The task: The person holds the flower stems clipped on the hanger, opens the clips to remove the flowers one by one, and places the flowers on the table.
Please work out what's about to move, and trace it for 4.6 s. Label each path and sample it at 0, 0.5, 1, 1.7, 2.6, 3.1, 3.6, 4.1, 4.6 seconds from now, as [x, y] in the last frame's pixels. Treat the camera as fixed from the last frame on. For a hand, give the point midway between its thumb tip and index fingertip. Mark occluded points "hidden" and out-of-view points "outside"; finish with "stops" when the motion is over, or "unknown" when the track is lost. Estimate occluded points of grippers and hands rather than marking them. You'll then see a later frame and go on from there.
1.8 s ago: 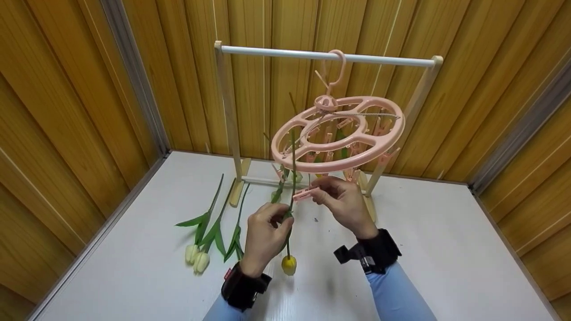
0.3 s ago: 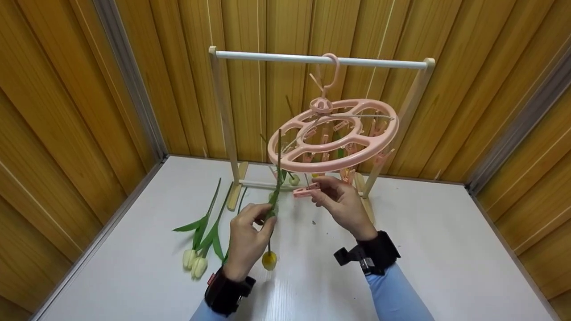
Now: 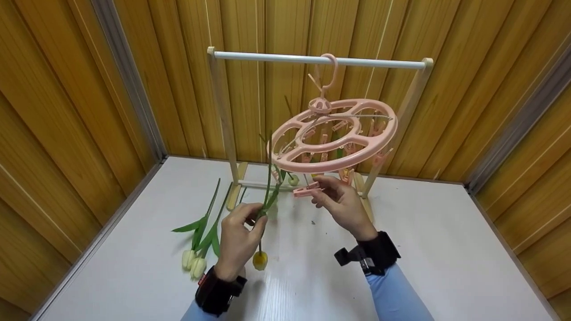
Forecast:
yellow tulip: [266, 205] [257, 208] [252, 215] [253, 232] [258, 243] stops
left hand: [270, 215] [263, 217] [260, 223] [260, 232] [261, 239] [264, 239] [264, 240] [266, 227] [262, 185]
right hand: [317, 189] [321, 193] [320, 204] [317, 219] [318, 222] stops

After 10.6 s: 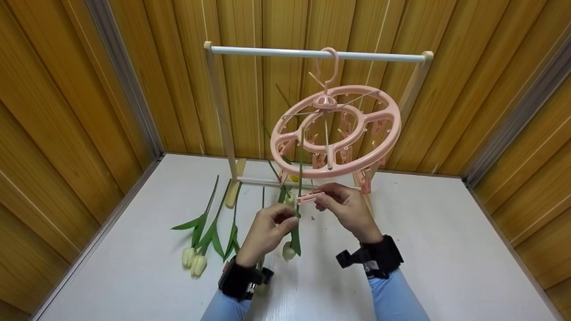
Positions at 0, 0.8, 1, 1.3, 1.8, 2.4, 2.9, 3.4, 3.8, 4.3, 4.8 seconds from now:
white tulip: [299, 202] [298, 202] [299, 202] [298, 203] [297, 203] [293, 203] [286, 202] [270, 203] [262, 206] [263, 213] [268, 222]
left hand: [304, 222] [304, 222] [305, 222] [304, 222] [302, 222] [299, 223] [293, 223] [280, 218] [271, 218] [271, 224] [275, 228]
right hand: [321, 197] [321, 198] [321, 197] [322, 196] [324, 195] [325, 194] [327, 191] [328, 196] [332, 201] [334, 213] [334, 219]

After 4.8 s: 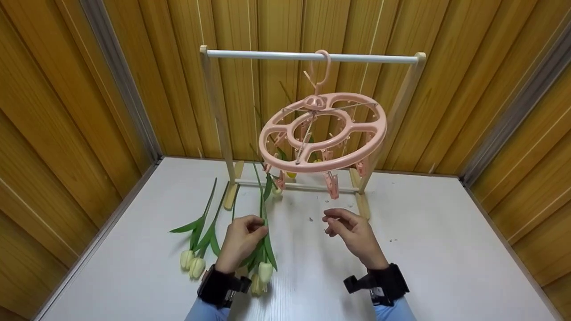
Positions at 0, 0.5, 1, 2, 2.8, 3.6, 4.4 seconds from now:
white tulip: [265, 224] [270, 230] [273, 236] [284, 241] [284, 237] [289, 239] [288, 241]
left hand: [272, 230] [274, 235] [276, 240] [284, 249] [283, 245] [286, 250] [274, 223]

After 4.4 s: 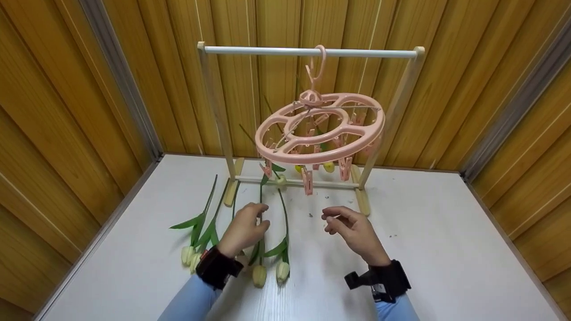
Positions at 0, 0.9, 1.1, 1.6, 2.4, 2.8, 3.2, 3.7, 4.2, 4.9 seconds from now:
white tulip: [269, 163] [271, 164] [273, 165] [280, 173] [293, 193] [300, 203] [300, 203] [296, 206] stops
left hand: [273, 219] [272, 161] [273, 160] [280, 166] [298, 188] [305, 196] [306, 198] [307, 199] [310, 201] [312, 219]
right hand: [330, 219] [327, 202] [328, 204] [332, 205] [337, 210] [336, 210] [333, 208] [324, 194] [315, 185] [315, 186]

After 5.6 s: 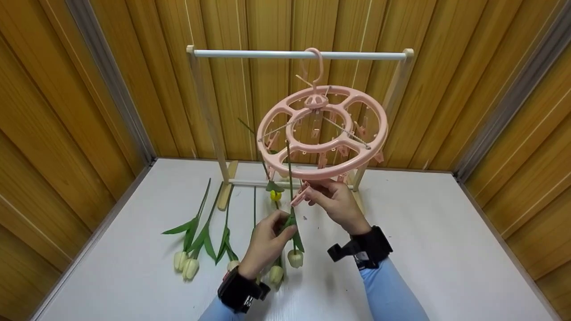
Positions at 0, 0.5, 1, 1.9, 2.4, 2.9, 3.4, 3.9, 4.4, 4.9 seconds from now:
white tulip: [292, 210] [291, 209] [290, 209] [291, 209] [290, 211] [287, 212] [285, 213] [282, 215] [280, 217] [281, 224]
right hand: [309, 188] [309, 189] [310, 192] [312, 193] [313, 193] [313, 193] [313, 190] [320, 192] [326, 197] [335, 207]

